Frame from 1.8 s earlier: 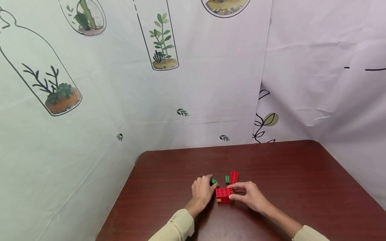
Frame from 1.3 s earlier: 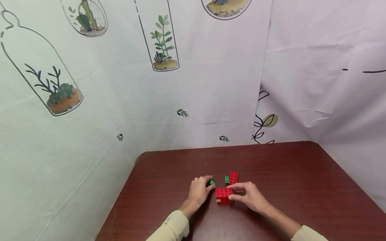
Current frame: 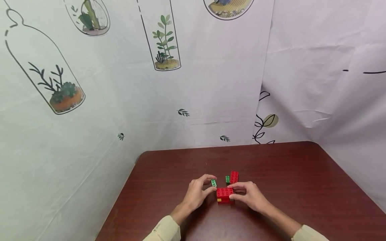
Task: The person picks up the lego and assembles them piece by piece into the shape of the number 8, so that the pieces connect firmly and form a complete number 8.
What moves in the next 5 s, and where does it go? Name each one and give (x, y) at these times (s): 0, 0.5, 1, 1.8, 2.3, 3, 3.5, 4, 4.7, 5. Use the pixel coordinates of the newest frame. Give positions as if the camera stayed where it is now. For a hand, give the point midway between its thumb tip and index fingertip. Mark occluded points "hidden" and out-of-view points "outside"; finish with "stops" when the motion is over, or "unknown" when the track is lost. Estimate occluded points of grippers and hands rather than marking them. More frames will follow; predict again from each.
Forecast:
small green lego brick: (213, 183) (214, 183) (216, 186) (217, 189) stops
left hand: (215, 186) (215, 187) (217, 190) (218, 192) stops
right hand: (226, 195) (226, 194) (226, 195) (227, 194) (227, 194) (227, 195) (227, 195) (226, 197) (234, 193) (233, 190)

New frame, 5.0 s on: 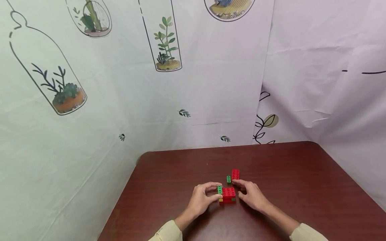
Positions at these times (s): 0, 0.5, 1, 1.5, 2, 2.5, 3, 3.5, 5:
small green lego brick: (229, 179) (229, 179) (229, 179) (229, 181) (230, 183) (235, 183) (236, 182) (233, 185) (233, 190)
right hand: (234, 190) (231, 183) (228, 181) (227, 182) (228, 185) (232, 185) (233, 183) (230, 186) (229, 192)

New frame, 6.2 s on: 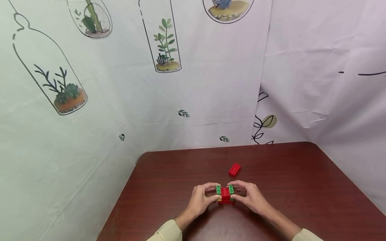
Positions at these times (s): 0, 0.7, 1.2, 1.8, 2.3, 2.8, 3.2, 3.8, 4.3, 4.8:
left hand: (219, 194) (220, 191) (220, 192) (220, 168) (228, 169) (232, 171) (233, 171) (233, 172) (228, 175) (223, 174)

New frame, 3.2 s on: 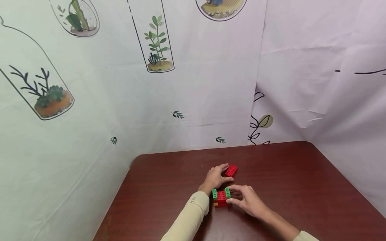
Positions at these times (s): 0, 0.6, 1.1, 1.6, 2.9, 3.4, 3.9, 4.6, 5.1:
large red lego brick: (232, 171) (232, 171) (228, 174) (223, 174) (221, 188) stops
left hand: (229, 173) (229, 174) (225, 177) (219, 177) (215, 192) stops

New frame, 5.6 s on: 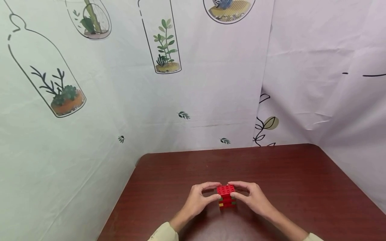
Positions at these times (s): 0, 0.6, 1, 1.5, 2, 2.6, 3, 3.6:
small green lego brick: (220, 198) (220, 198) (220, 198) (220, 198) (220, 198) (220, 196) (220, 191) (221, 185)
small green lego brick: (233, 198) (233, 198) (233, 198) (233, 198) (234, 198) (233, 196) (233, 191) (233, 185)
large red lego brick: (226, 190) (226, 190) (226, 191) (226, 191) (226, 190) (226, 189) (226, 184) (227, 180)

